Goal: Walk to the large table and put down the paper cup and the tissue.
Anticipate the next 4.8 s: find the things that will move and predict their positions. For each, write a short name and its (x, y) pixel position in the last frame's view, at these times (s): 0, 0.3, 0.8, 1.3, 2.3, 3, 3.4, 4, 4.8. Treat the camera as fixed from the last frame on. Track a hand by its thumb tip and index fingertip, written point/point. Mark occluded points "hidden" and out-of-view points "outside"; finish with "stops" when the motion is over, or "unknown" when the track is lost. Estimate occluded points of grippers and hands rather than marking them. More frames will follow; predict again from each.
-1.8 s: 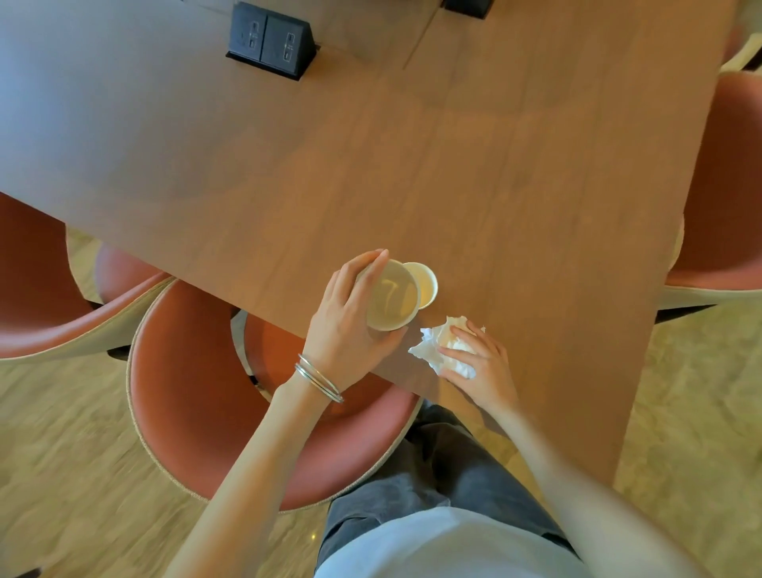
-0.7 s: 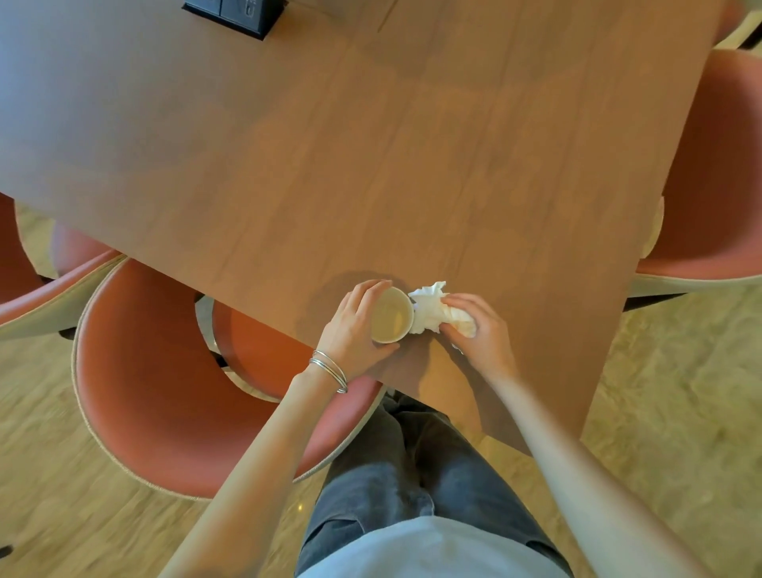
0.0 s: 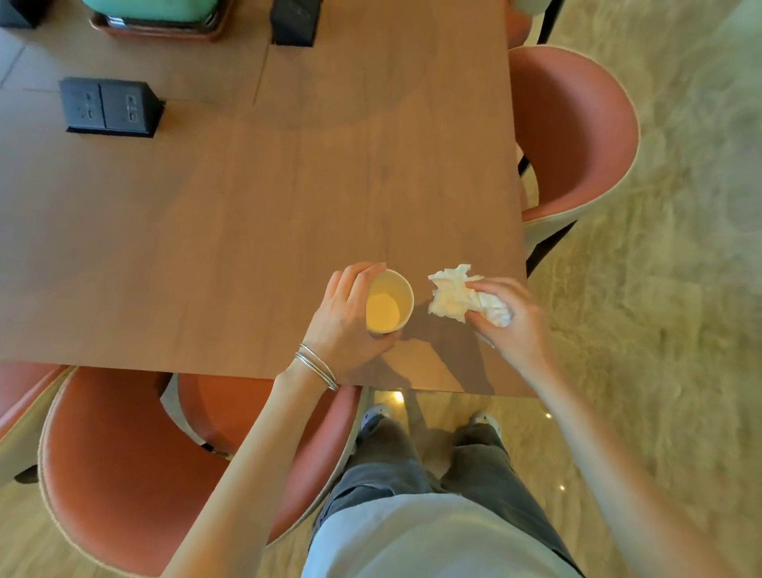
red paper cup: (388, 301) (455, 310) (624, 336) (675, 303) (684, 144) outside (736, 19) outside outside
large crumpled white tissue: (464, 298) (528, 310) (726, 314) outside (756, 131) outside outside outside outside
left hand: (401, 333)/(379, 267) (473, 337)/(450, 273) (643, 363)/(615, 300) (691, 332)/(669, 268) (695, 168)/(677, 113) outside/(754, 35) (751, 34)/outside outside outside
right hand: (467, 313)/(466, 286) (532, 330)/(534, 301) (731, 331)/(732, 302) outside (760, 144)/(760, 122) outside outside outside outside

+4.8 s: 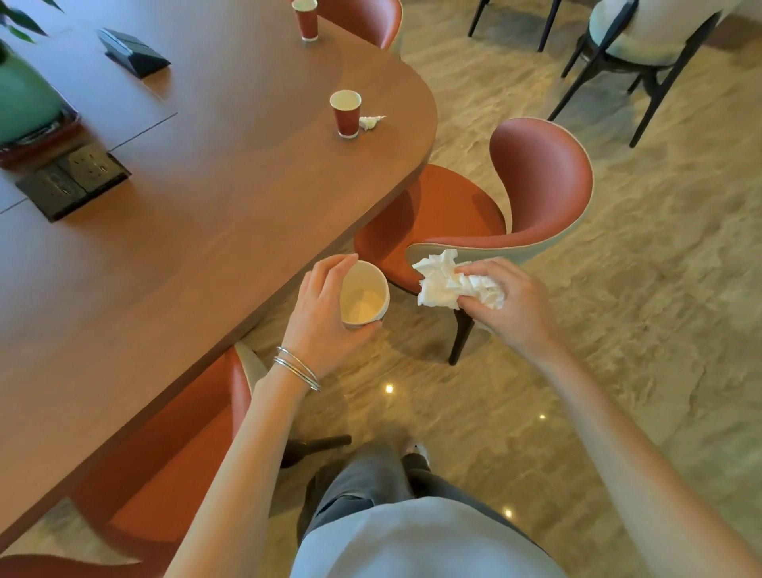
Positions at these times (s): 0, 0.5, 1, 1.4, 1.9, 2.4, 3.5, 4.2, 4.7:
red paper cup: (363, 293) (342, 222) (312, 175) (331, 131) (335, 87) (327, 39) (333, 105) (334, 105) (337, 110)
large crumpled white tissue: (454, 284) (415, 212) (388, 161) (393, 111) (387, 81) (378, 54) (358, 115) (361, 120) (371, 124)
left hand: (382, 323)/(355, 256) (359, 248)/(335, 189) (329, 199)/(305, 145) (347, 152)/(321, 104) (352, 105)/(326, 64) (342, 55)/(320, 18) (341, 119)/(328, 88) (343, 115)/(328, 89) (346, 122)/(332, 92)
right hand: (460, 300)/(458, 272) (422, 225)/(418, 203) (393, 172)/(390, 153) (403, 122)/(396, 104) (395, 90)/(389, 75) (382, 64)/(379, 50) (355, 123)/(362, 114) (356, 126)/(357, 121) (366, 126)/(367, 118)

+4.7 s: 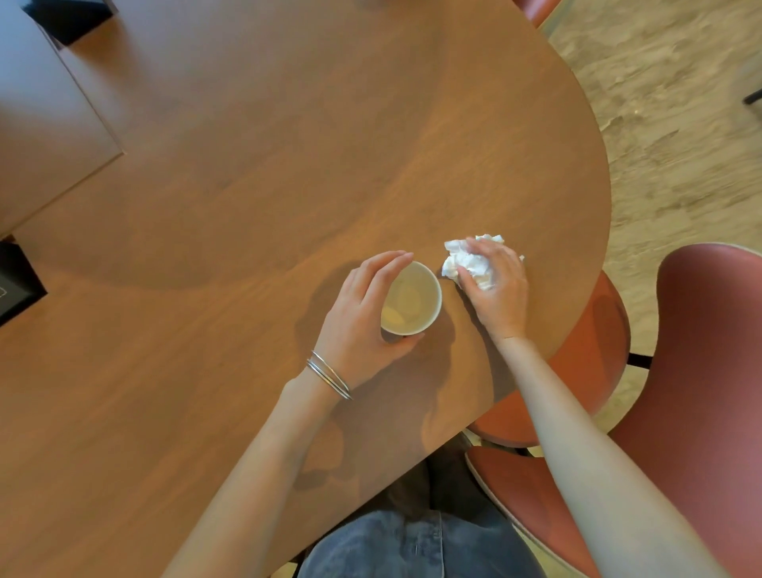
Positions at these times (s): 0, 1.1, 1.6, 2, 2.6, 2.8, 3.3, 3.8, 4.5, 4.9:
red paper cup: (410, 299) (472, 468) outside outside outside outside outside outside outside outside
large crumpled white tissue: (472, 261) (572, 421) outside outside outside outside outside outside outside outside
left hand: (423, 330)/(408, 255) (497, 501)/(464, 427) outside/(547, 562) outside/(626, 573) outside outside outside outside outside outside
right hand: (461, 265)/(468, 244) (569, 419)/(568, 406) outside/(713, 574) outside outside outside outside outside outside outside

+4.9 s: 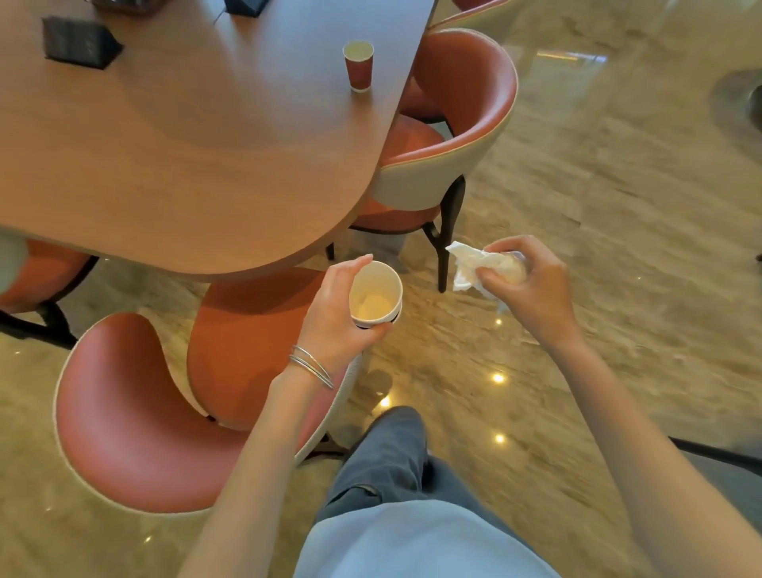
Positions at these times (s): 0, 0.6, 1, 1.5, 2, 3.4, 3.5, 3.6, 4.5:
red paper cup: (375, 293) (362, 161) (357, 116) (387, 49) (361, 2) (356, 14) (358, 25) (357, 29) (350, 35)
large crumpled white tissue: (483, 268) (440, 131) (425, 92) (434, 19) outside (381, 23) (377, 31) (374, 43) (372, 49)
left hand: (392, 328)/(370, 260) (380, 189)/(356, 130) (376, 139)/(349, 88) (410, 66)/(374, 25) (379, 20)/outside (370, 26)/outside (371, 38)/(351, 7) (370, 41)/(350, 11) (364, 45)/(340, 19)
right hand: (481, 272)/(487, 252) (437, 136)/(440, 115) (422, 95)/(424, 78) (432, 23)/(430, 6) outside (379, 24)/(378, 16) (377, 31)/(374, 25) (374, 42)/(371, 39) (372, 65)/(369, 47)

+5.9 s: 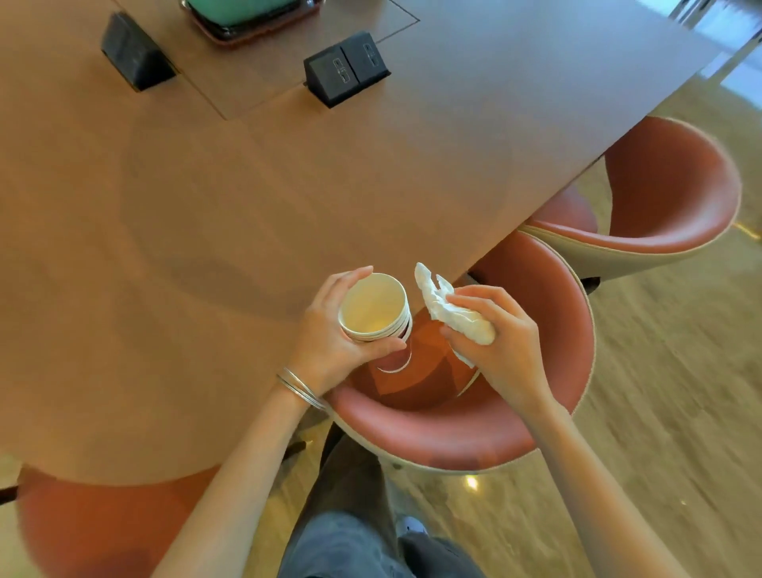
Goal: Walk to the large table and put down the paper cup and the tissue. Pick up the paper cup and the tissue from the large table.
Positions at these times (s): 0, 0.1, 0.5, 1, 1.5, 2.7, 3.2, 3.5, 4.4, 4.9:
red paper cup: (374, 306) (382, 364) outside outside hidden hidden hidden outside outside outside
red paper cup: (393, 358) (405, 422) outside outside hidden hidden hidden outside outside outside
large crumpled white tissue: (452, 311) (459, 358) outside outside hidden outside hidden outside outside outside
left hand: (410, 343)/(379, 270) (423, 414)/(385, 322) outside outside unknown
right hand: (441, 328)/(447, 300) (447, 381)/(453, 348) outside/(449, 563) outside unknown

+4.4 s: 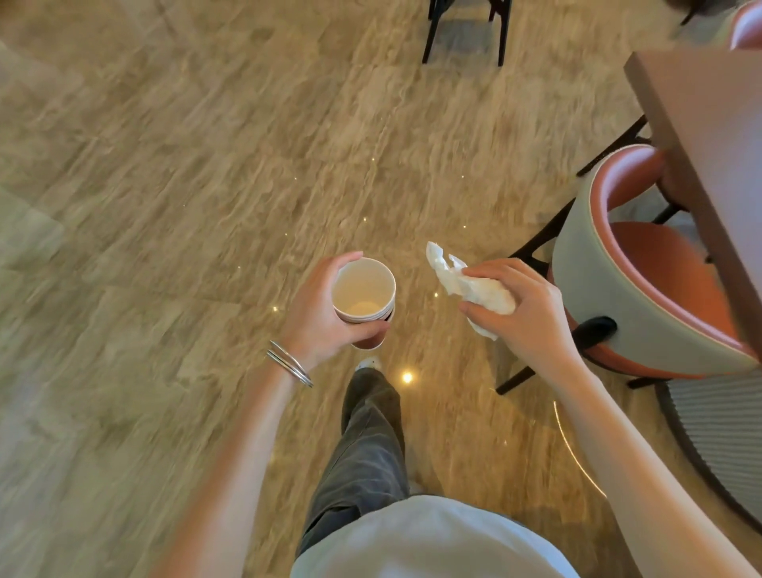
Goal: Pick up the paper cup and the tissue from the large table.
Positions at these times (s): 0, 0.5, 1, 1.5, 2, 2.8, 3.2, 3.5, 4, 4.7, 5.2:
red paper cup: (363, 291) (343, 89) (381, 13) outside outside outside outside outside outside outside outside
red paper cup: (370, 341) (345, 128) (381, 44) outside outside outside outside outside outside outside outside
large crumpled white tissue: (470, 286) (422, 86) outside outside outside outside outside outside outside outside outside
left hand: (396, 329)/(366, 254) (362, 116)/(346, 65) (394, 36)/outside outside outside outside outside outside outside outside outside
right hand: (458, 306)/(463, 272) (411, 104)/(417, 74) (440, 16)/outside outside outside outside outside outside outside outside outside

